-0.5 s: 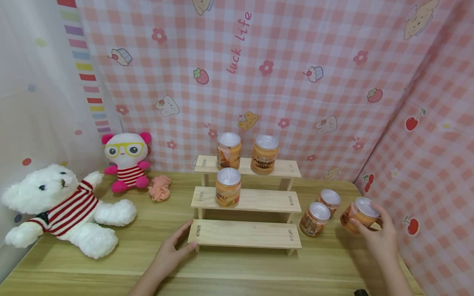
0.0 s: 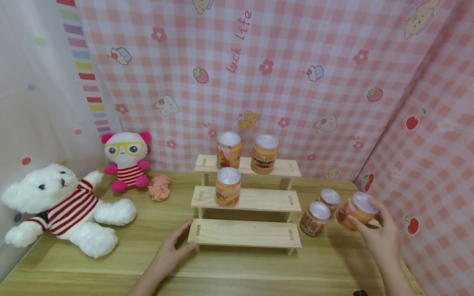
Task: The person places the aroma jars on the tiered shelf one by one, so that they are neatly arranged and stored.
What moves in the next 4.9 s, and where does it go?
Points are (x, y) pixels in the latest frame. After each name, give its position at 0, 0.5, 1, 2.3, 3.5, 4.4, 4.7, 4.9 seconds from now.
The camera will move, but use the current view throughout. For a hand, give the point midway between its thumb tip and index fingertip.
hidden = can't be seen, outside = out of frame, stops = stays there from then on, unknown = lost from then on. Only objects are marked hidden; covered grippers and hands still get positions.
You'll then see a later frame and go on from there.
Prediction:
orange aroma jar with silver lid: (357, 211) (347, 206) (328, 202) (282, 196) (267, 189) stops
right hand: (353, 204) (341, 201) (322, 197) (279, 191) (262, 183) (282, 190) (297, 196) (306, 199)

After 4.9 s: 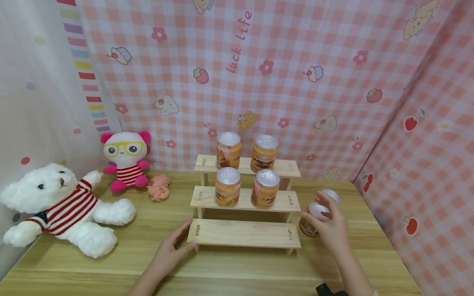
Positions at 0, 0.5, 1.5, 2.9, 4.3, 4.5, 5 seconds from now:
orange aroma jar with silver lid: (313, 219) (313, 219) (314, 220) (299, 217) (236, 223) (233, 225) (230, 226)
right hand: (306, 200) (314, 207) (312, 210) (298, 208) (236, 216) (232, 217) (228, 218)

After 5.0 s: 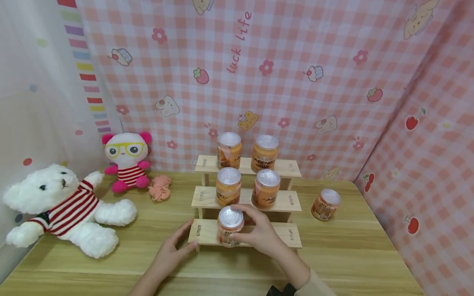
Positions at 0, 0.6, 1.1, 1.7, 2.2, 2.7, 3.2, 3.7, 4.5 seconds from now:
right hand: (229, 218) (231, 217) (263, 214) (307, 207) (325, 201) (325, 199) (321, 197) (322, 197) (325, 200)

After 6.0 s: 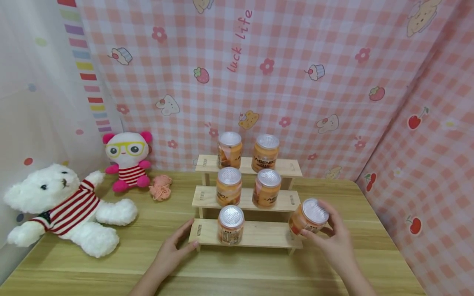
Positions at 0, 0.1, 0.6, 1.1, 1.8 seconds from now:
orange aroma jar with silver lid: (309, 218) (304, 220) (289, 223) (273, 225) (267, 226)
right hand: (305, 212) (302, 213) (286, 216) (271, 217) (264, 220)

